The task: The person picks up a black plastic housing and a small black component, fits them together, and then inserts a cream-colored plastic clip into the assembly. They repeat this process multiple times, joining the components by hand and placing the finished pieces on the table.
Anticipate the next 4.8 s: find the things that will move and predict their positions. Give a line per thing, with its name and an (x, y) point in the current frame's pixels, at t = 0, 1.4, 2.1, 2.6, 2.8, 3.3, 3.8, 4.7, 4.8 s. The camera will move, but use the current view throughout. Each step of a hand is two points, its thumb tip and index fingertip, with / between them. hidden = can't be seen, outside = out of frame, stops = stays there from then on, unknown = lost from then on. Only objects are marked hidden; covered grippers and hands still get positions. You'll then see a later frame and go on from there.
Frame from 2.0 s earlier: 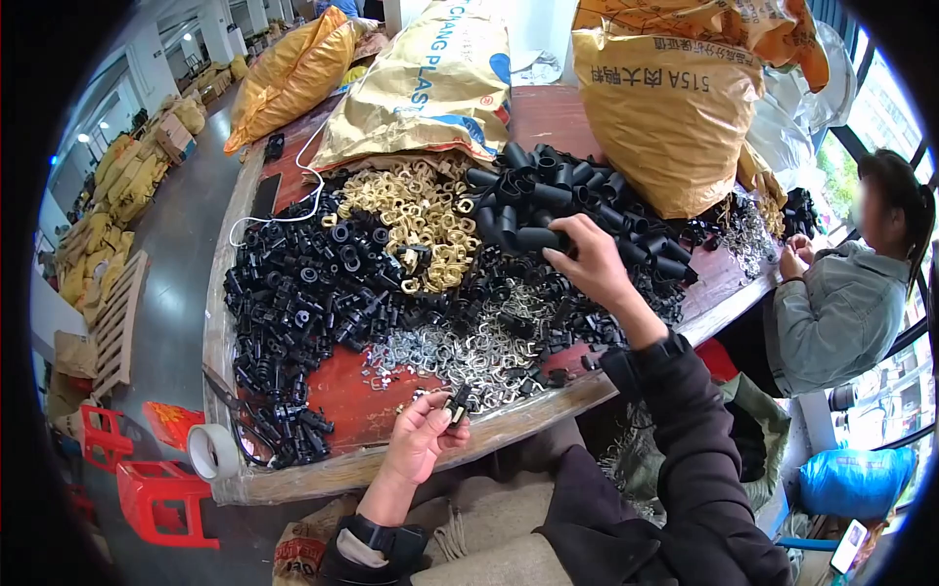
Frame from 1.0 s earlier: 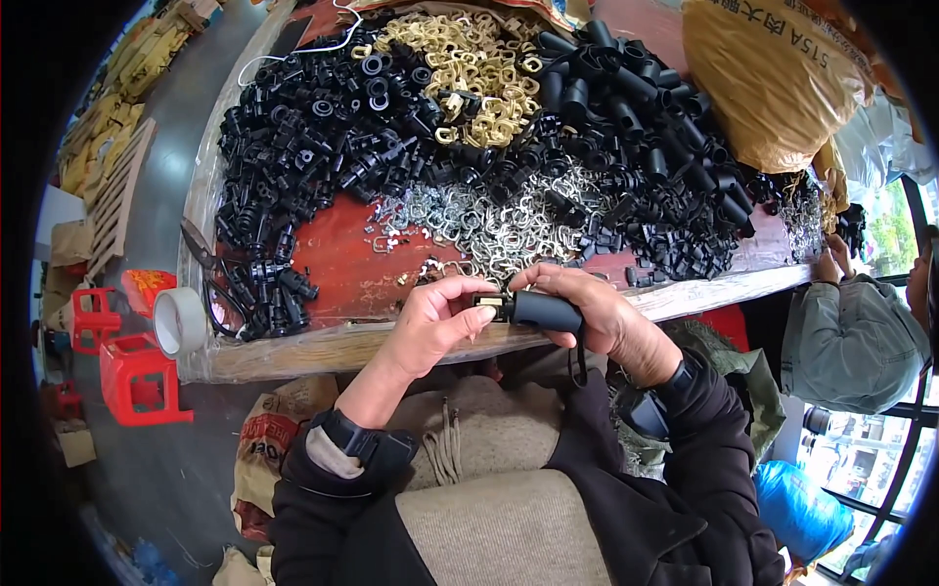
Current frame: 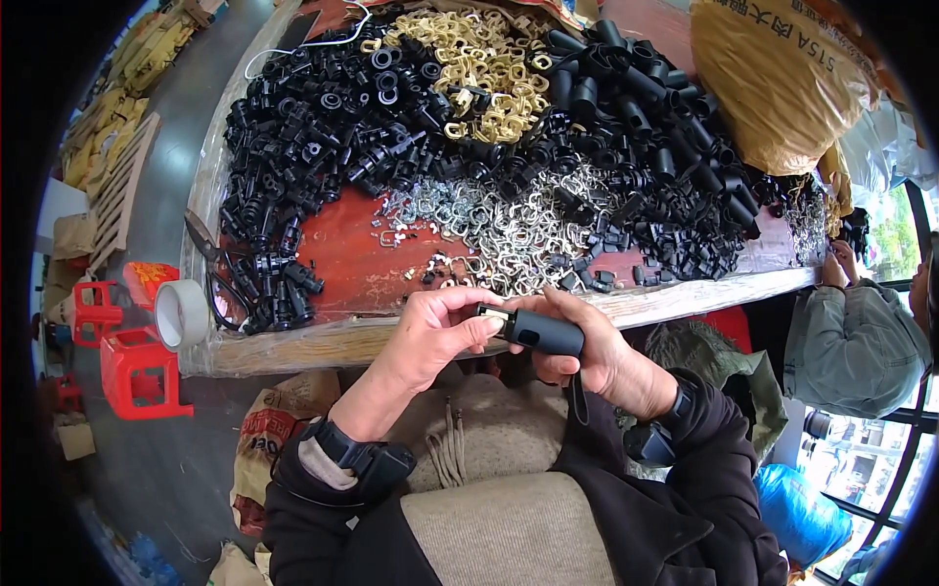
black tubular housing with strap: (547, 334) (546, 367) (541, 360) (542, 355) (543, 353) (545, 355) (534, 350) (666, 353) (717, 384)
black inner component with cream clip: (494, 319) (499, 354) (499, 349) (495, 340) (496, 338) (504, 334) hidden hidden hidden
left hand: (496, 325)/(503, 305) (500, 366)/(514, 343) (502, 366)/(511, 336) (503, 352)/(503, 325) (503, 353)/(502, 329) (511, 356)/(512, 324) (528, 369)/(525, 321) (472, 320)/(459, 273) (436, 300)/(421, 262)
right hand: (551, 285)/(510, 309) (547, 312)/(499, 342) (544, 309)/(502, 343) (571, 288)/(503, 301) (573, 294)/(513, 292) (573, 307)/(505, 303) (570, 292)/(499, 299) (686, 328)/(650, 322) (733, 370)/(707, 357)

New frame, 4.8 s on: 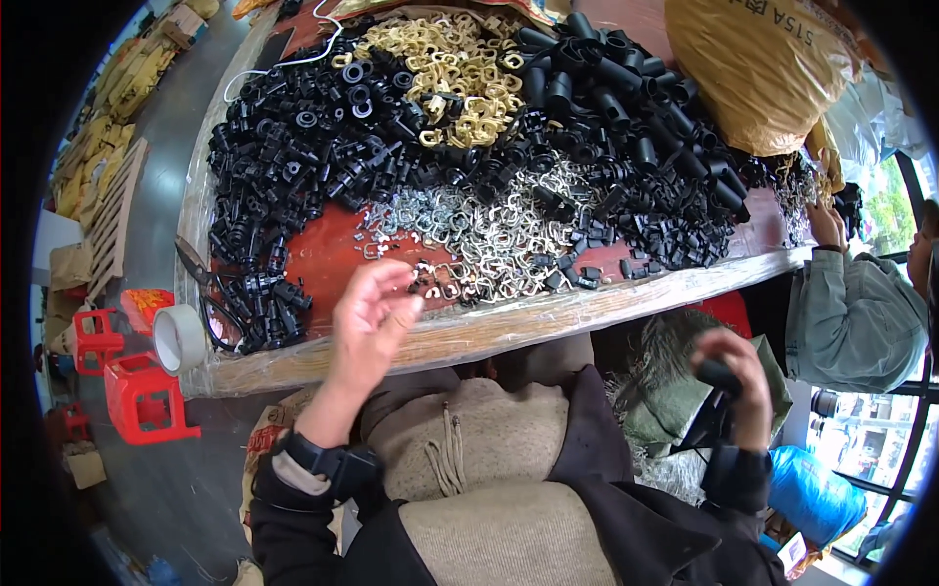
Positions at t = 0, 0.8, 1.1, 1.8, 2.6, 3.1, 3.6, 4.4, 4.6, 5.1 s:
black plastic inner component: hidden (336, 181) (334, 302) (361, 289) (436, 346) (434, 351) (430, 345) (462, 319) (461, 329) (467, 318)
left hand: (423, 307)/(407, 269) (330, 188)/(321, 170) (341, 306)/(320, 296) (380, 303)/(369, 284) (453, 343)/(449, 332) (465, 354)/(454, 347) (463, 349)/(454, 344) (440, 326)/(465, 306) (444, 329)/(468, 311) (455, 330)/(475, 318)
right hand: (733, 359)/(706, 347) (602, 303)/(601, 288) (455, 287)/(449, 277) (432, 271)/(433, 262) (469, 326)/(459, 314) (475, 349)/(461, 337) (474, 355)/(467, 356) (477, 342)/(468, 337) (479, 345)/(472, 338) (474, 338)/(474, 333)

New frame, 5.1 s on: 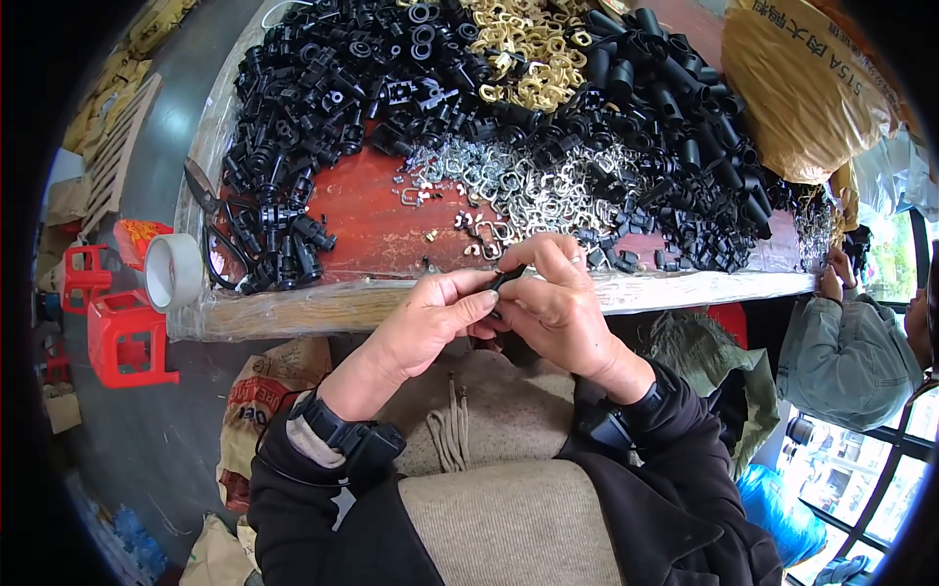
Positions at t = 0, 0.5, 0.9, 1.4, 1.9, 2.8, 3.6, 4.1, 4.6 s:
black plastic inner component: (503, 284) (491, 257) (490, 256) (483, 251) (494, 251) (489, 238) (510, 281) (508, 262) (501, 263)
silver metal ring clip: hidden hidden hidden (541, 219) (521, 258) (511, 257) (510, 285) hidden hidden
left hand: (492, 294)/(510, 285) (470, 270)/(490, 259) (469, 266)/(488, 257) (465, 263)/(482, 249) (469, 263)/(489, 241) (469, 256)/(485, 235) (495, 281)/(511, 272) (493, 273)/(508, 265) (478, 276)/(499, 268)
right hand: (510, 305)/(514, 300) (558, 223)/(563, 217) (536, 218)/(542, 211) (543, 221)/(549, 222) (519, 271)/(529, 283) (514, 260)/(519, 263) (533, 293)/(540, 290) (520, 283)/(538, 276) (550, 170)/(551, 151)

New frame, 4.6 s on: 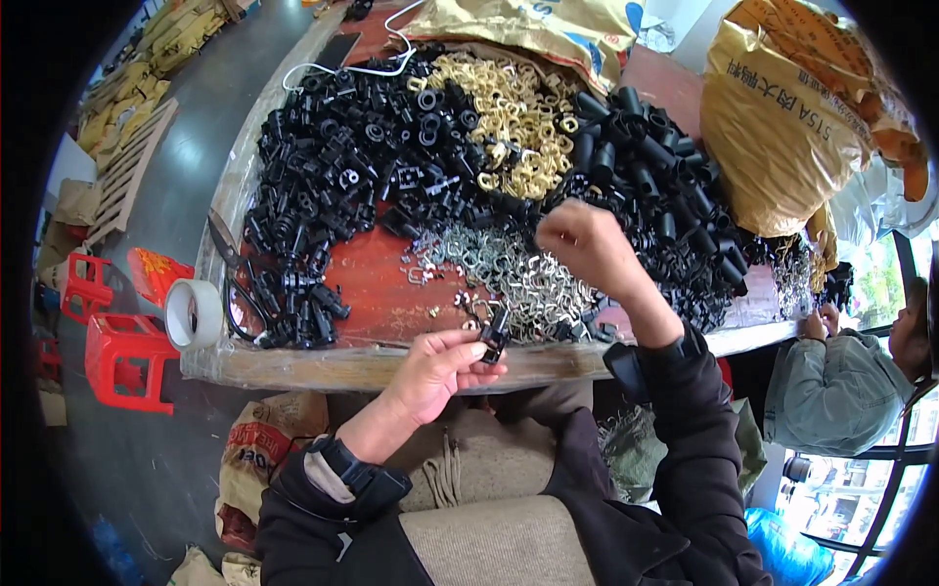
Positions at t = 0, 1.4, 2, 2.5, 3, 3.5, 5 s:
black plastic inner component: (494, 335) (487, 331) (490, 331) (502, 341) (514, 350) (512, 382) (504, 343)
cream plastic clip: hidden (481, 338) (489, 343) (500, 351) (512, 358) (514, 389) (493, 346)
small black plastic button: hidden hidden hidden (598, 320) (558, 345) hidden hidden
right hand: (538, 253)/(539, 236) (491, 334)/(502, 335) (616, 334)/(610, 320) (609, 327)/(607, 315) (564, 341)/(555, 317) (555, 368)/(526, 349) (698, 250)/(702, 239)

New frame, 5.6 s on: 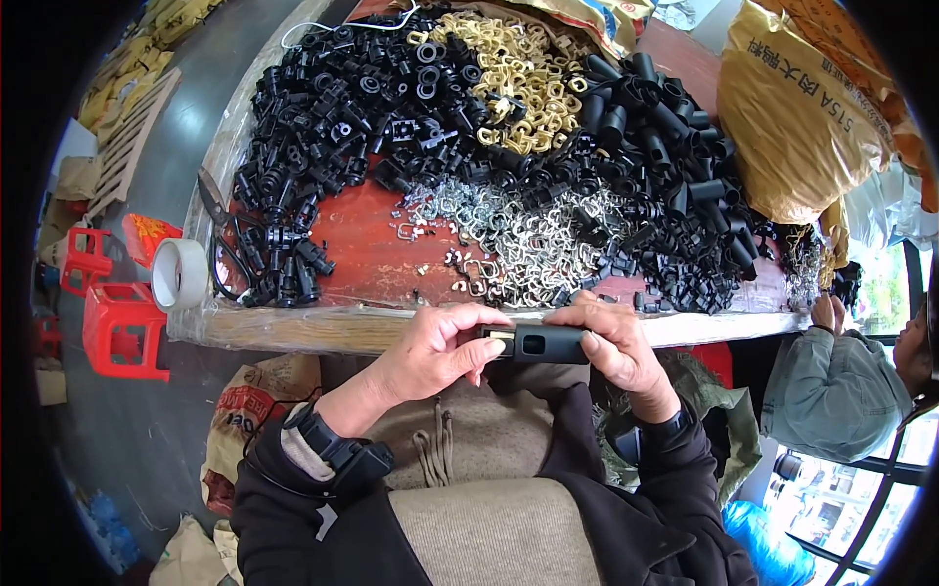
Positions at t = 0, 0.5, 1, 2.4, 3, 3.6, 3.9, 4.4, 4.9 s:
black tubular housing with strap: (552, 344) (538, 342) (526, 362) hidden hidden hidden hidden hidden hidden
black plastic inner component: (390, 176) (390, 176) (390, 176) (398, 183) (354, 274) (344, 277) (336, 271) (336, 267) (357, 279)
left hand: (499, 342)/(509, 327) (493, 337)/(509, 323) (493, 339)/(499, 304) (402, 195)/(398, 166) (362, 264)/(371, 260) (366, 273)/(362, 265) (358, 267)/(356, 260) (357, 262)/(357, 254) (378, 271)/(372, 267)
right hand: (581, 344)/(556, 321) (563, 345)/(542, 323) (525, 391)/(501, 325) (739, 385)/(741, 380) (420, 250)/(409, 235) (384, 236)/(386, 227) (379, 238)/(380, 226) (393, 240)/(396, 237) (444, 256)/(445, 249)

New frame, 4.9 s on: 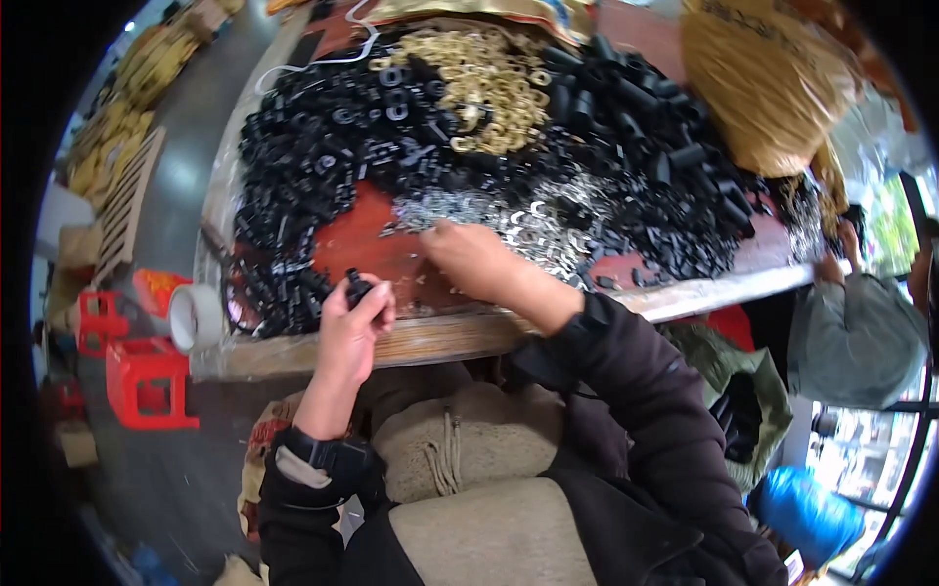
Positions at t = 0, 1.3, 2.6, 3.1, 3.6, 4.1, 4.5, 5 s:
black plastic inner component: (361, 293) (381, 279) (445, 269) (443, 278) (445, 269) stops
silver metal ring clip: hidden hidden hidden hidden hidden (525, 218) (511, 231) (484, 259)
left hand: (379, 283)/(374, 281) (414, 274)/(413, 268) (432, 279)/(451, 264) (449, 287)/(464, 273) (434, 279)/(453, 269) stops
right hand: (442, 261)/(442, 255) (425, 266)/(431, 262) (457, 289)/(457, 284) (462, 290)/(467, 286) (506, 239)/(512, 229) (531, 218)/(537, 211) (520, 232)/(515, 227) (498, 258)/(489, 254)

